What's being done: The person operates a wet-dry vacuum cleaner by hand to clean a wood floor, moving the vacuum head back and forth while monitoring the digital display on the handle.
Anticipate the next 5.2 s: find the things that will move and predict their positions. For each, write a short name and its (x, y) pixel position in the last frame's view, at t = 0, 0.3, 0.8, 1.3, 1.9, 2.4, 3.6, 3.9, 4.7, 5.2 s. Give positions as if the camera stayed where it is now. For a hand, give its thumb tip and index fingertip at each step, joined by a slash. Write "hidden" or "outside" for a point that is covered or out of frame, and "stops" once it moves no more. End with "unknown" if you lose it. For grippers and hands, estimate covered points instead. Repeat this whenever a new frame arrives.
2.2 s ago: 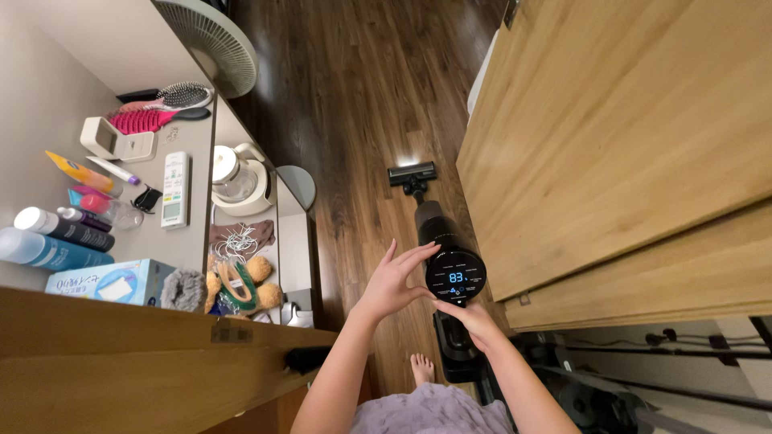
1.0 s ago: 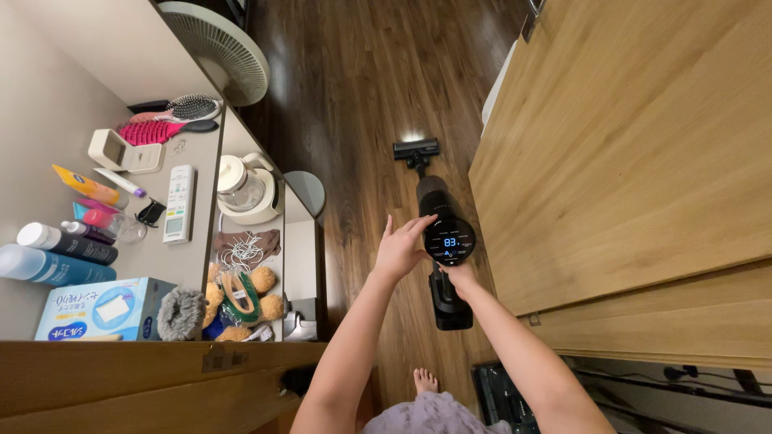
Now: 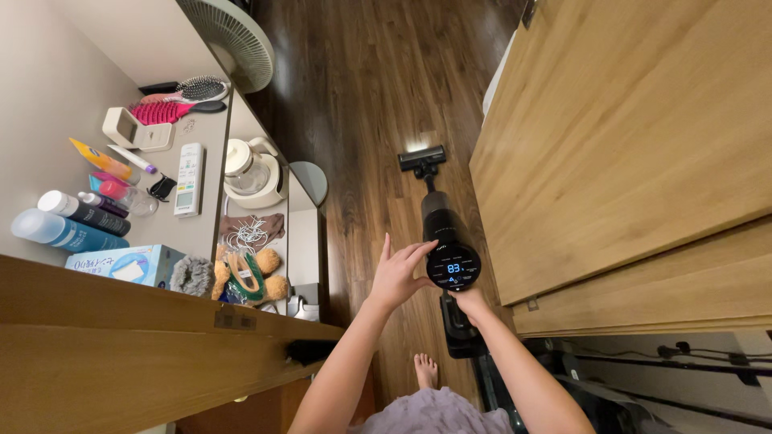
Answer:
black cordless stick vacuum with round display: (444, 233) (442, 250) (444, 270) (452, 277) (461, 268) (450, 241) (449, 242) (455, 279) (481, 412) outside
left hand: (434, 286)/(433, 240) (431, 311)/(431, 261) (427, 341)/(428, 286) (430, 348)/(432, 289) (439, 324)/(437, 268) (439, 298)/(436, 253) (440, 301)/(437, 252) (437, 352)/(436, 299) outside outside
right hand: (446, 288)/(447, 281) (444, 305)/(447, 297) (445, 325)/(450, 319) (451, 339)/(455, 332) (463, 328)/(468, 311) (445, 315)/(452, 292) (451, 300)/(456, 294) (456, 339)/(469, 327) outside outside

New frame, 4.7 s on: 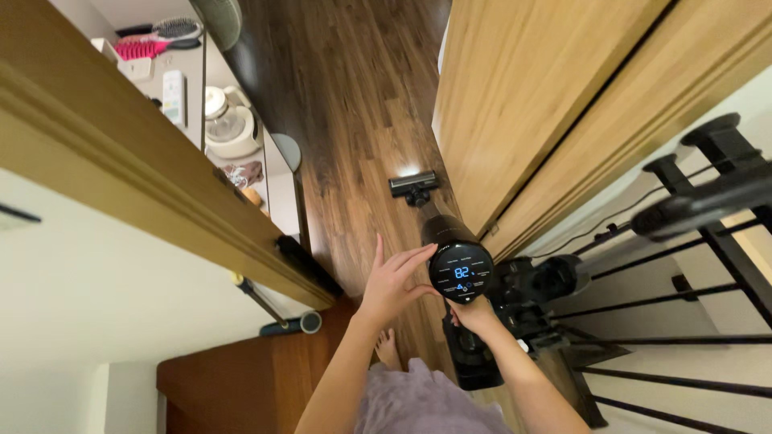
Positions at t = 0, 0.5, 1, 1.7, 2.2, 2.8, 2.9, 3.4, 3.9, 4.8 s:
black cordless stick vacuum with round display: (449, 239) (471, 320) (465, 355) outside outside outside outside (450, 433) (434, 378) (430, 291)
left hand: (435, 293)/(433, 246) (461, 404)/(457, 355) outside/(430, 409) outside outside outside outside outside outside/(402, 399) (415, 340)/(402, 288)
right hand: (445, 295)/(453, 311) (466, 368)/(473, 381) (446, 414)/(451, 430) outside outside outside outside outside (450, 429)/outside (433, 345)/(436, 352)

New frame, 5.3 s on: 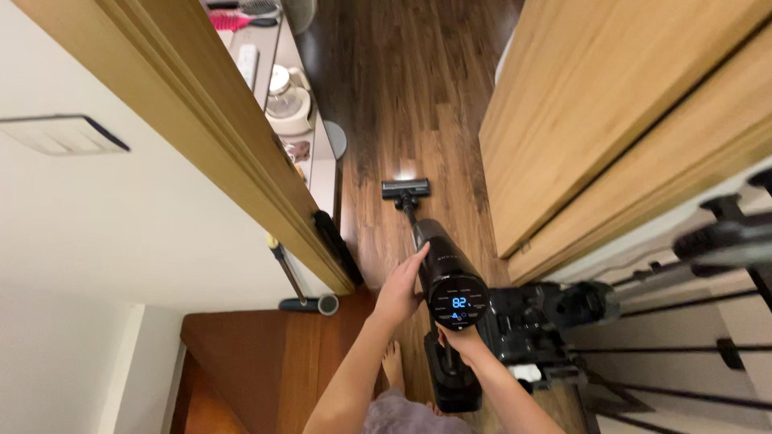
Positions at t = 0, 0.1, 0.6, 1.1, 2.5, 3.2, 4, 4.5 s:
black cordless stick vacuum with round display: (445, 262) (443, 251) (435, 212) (432, 183) (412, 139) (391, 121) (382, 110) (386, 119)
left hand: (425, 297)/(426, 244) (420, 283)/(423, 230) (408, 236)/(416, 186) (406, 202)/(415, 155) (399, 162)/(391, 129) (388, 151)/(371, 120) (385, 139)/(371, 106) (389, 146)/(374, 116)
right hand: (435, 318)/(437, 325) (434, 306)/(436, 316) (424, 270)/(425, 278) (420, 242)/(421, 250) (436, 185)/(439, 153) (426, 154)/(412, 124) (424, 131)/(400, 111) (425, 145)/(406, 124)

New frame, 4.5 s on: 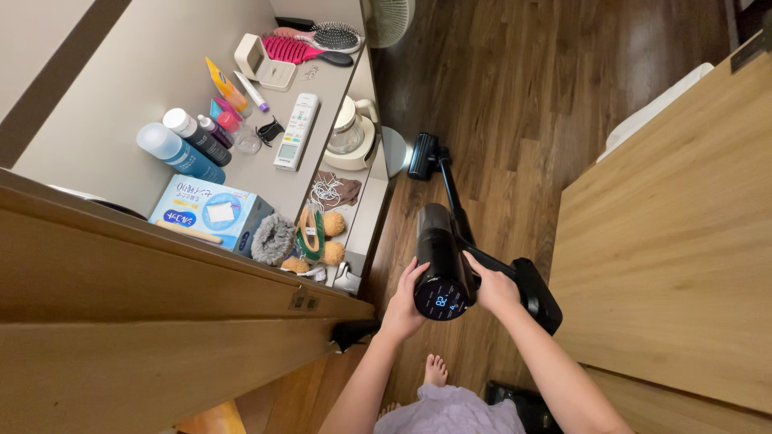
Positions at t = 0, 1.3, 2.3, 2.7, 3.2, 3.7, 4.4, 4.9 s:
black cordless stick vacuum with round display: (442, 251) (469, 339) (499, 367) (506, 324) (499, 271) (482, 227) (471, 212) (475, 215)
left hand: (433, 307)/(425, 265) (446, 404)/(451, 355) outside/(493, 399) (478, 392)/(499, 344) (482, 338)/(483, 282) (475, 288)/(463, 235) (472, 274)/(466, 219) (487, 280)/(469, 222)
right hand: (482, 290)/(466, 251) (508, 390)/(498, 340) (493, 409)/(503, 394) (507, 368)/(513, 352) (512, 322)/(524, 281) (517, 276)/(506, 234) (508, 253)/(492, 214) (509, 256)/(497, 218)

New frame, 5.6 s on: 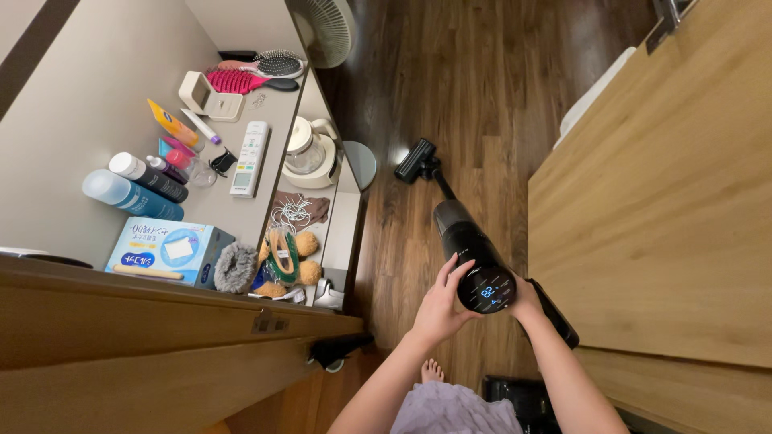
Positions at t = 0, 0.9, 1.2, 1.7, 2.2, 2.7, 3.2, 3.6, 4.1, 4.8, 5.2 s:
black cordless stick vacuum with round display: (468, 246) (479, 352) (494, 393) outside outside outside outside (433, 393) (426, 351) (416, 337) (416, 333)
left hand: (481, 320)/(471, 262) outside/(466, 396) outside outside outside outside outside outside outside/(401, 391) (447, 421)/(395, 378) (447, 419)/(397, 375)
right hand: (495, 292)/(499, 268) (484, 400)/(497, 373) (482, 433)/outside outside outside outside outside outside/(464, 395) (472, 394)/(460, 344) (469, 357)/(445, 322) (473, 354)/(445, 319)

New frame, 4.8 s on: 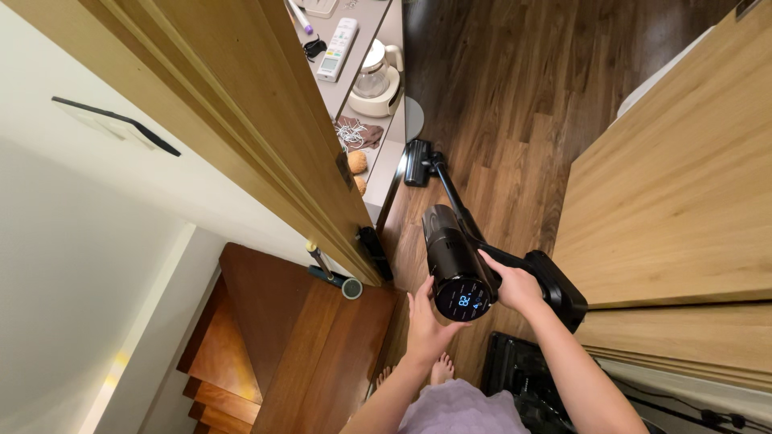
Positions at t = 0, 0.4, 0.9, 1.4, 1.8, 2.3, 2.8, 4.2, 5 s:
black cordless stick vacuum with round display: (452, 253) (453, 250) (453, 248) (458, 248) (458, 248) (456, 249) (461, 274) (477, 232) (477, 218)
left hand: (469, 323)/(429, 278) (469, 321)/(432, 275) (467, 320)/(445, 264) (470, 321)/(450, 260) (470, 321)/(450, 261) (465, 323)/(447, 263) (459, 356)/(449, 293) (467, 293)/(474, 241) (475, 287)/(463, 234)
right hand: (495, 285)/(480, 250) (499, 283)/(480, 248) (492, 281)/(480, 247) (496, 288)/(485, 249) (496, 287)/(484, 247) (496, 286)/(482, 246) (489, 330)/(493, 275) (478, 286)/(477, 290) (492, 264)/(498, 246)

